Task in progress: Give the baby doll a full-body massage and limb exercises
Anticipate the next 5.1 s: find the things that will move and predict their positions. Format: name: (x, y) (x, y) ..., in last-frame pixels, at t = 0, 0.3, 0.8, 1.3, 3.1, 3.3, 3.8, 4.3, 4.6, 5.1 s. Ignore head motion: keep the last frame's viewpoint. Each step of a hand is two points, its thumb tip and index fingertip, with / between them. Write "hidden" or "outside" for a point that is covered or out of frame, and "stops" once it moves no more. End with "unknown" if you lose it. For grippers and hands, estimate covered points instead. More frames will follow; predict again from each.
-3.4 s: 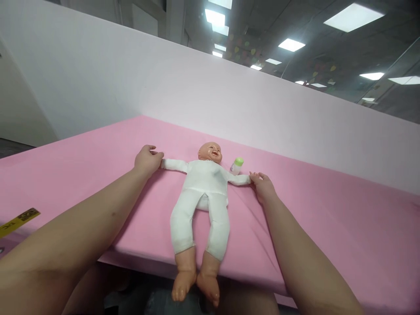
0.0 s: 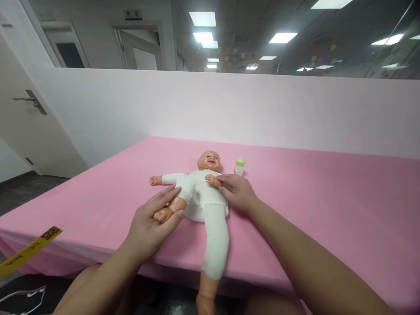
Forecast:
left hand: (182, 210)/(178, 189) (202, 198)/(200, 182) (172, 237)/(168, 214) (156, 258)/(154, 235) (165, 255)/(159, 237) (166, 255)/(159, 236) (175, 220)/(168, 197) (188, 195)/(178, 175) (178, 209)/(170, 193) unknown
right hand: (222, 186)/(214, 180) (222, 191)/(210, 183) (246, 167)/(247, 163) (247, 176)/(251, 177) (250, 178)/(257, 172) (248, 177)/(253, 173) (233, 178)/(237, 162) (221, 187)/(213, 181) (230, 181)/(229, 168) (249, 178)/(260, 170)

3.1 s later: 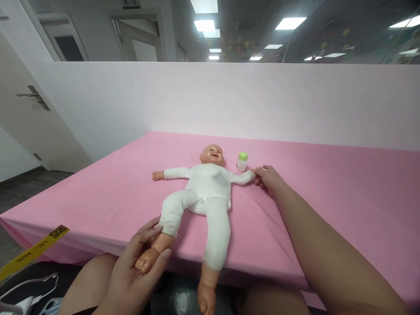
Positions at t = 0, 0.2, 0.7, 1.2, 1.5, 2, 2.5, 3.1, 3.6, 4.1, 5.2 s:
left hand: (167, 247)/(161, 229) (168, 247)/(161, 229) (177, 213)/(169, 190) (190, 189)/(179, 169) (180, 202)/(172, 186) unknown
right hand: (253, 172)/(260, 166) (251, 171)/(256, 167) (235, 172)/(240, 156) (223, 181)/(215, 175) (232, 175)/(231, 161) (251, 172)/(264, 164) (237, 171)/(242, 155) (223, 181)/(216, 178) (251, 164)/(257, 157) (249, 170)/(256, 166) (226, 182)/(221, 174)

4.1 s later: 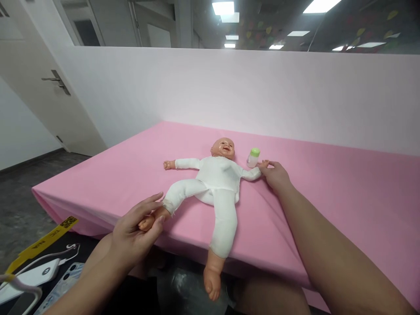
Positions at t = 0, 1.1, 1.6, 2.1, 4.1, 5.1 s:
baby doll with white cloth body: (218, 181) (220, 182) (220, 181) (219, 182) (223, 177) (228, 177)
left hand: (163, 218)/(162, 205) (201, 175)/(202, 168) (171, 219)/(168, 210) (175, 216)/(172, 210) (180, 185)/(182, 180) (191, 167)/(186, 163)
right hand: (260, 166)/(267, 163) (236, 176)/(231, 168) unknown

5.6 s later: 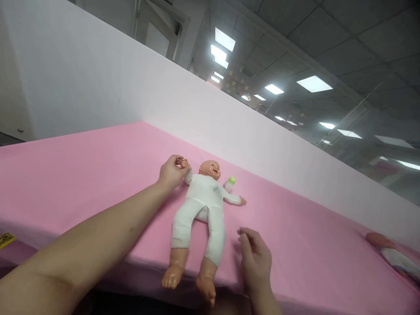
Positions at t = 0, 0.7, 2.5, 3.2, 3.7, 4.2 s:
left hand: (189, 168)/(184, 159) (200, 189)/(211, 190) (183, 166)/(179, 167) (199, 187)/(206, 180) (194, 175)/(194, 170) (180, 168)/(178, 169)
right hand: (243, 235)/(240, 232) (184, 293)/(204, 250) (207, 290)/(213, 272) (218, 215)/(223, 204) (216, 219)/(222, 206) (211, 292)/(211, 266)

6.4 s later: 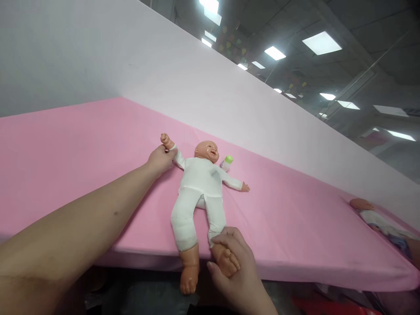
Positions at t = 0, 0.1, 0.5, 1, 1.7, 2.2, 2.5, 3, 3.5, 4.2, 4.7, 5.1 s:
right hand: (214, 262)/(212, 243) (214, 260)/(212, 243) (222, 215)/(223, 205) (207, 185)/(209, 180) (209, 265)/(211, 246) (221, 232)/(225, 215) (209, 192)/(213, 181) (214, 201)/(218, 187) (207, 274)/(210, 249) (211, 201)/(215, 189) (210, 252)/(212, 232) (206, 275)/(206, 254)

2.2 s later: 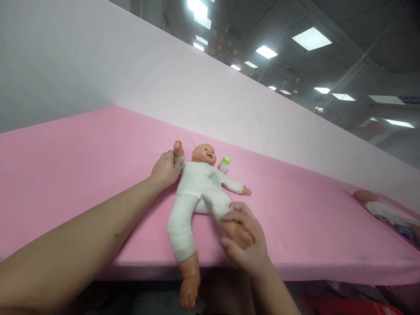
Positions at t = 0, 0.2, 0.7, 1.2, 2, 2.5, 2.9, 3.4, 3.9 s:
left hand: (183, 160)/(179, 159) (191, 173)/(196, 164) (190, 168)/(192, 161) (174, 155)/(173, 160) (190, 174)/(194, 163) (174, 157)/(172, 157) (171, 155)/(168, 156) (188, 175)/(196, 167) unknown
right hand: (219, 238)/(223, 219) (207, 196)/(210, 184) (212, 204)/(215, 191) (210, 282)/(211, 256) (209, 205)/(213, 192) (211, 259)/(212, 238) (207, 284)/(206, 261) (208, 209)/(210, 194) (215, 229)/(218, 210)

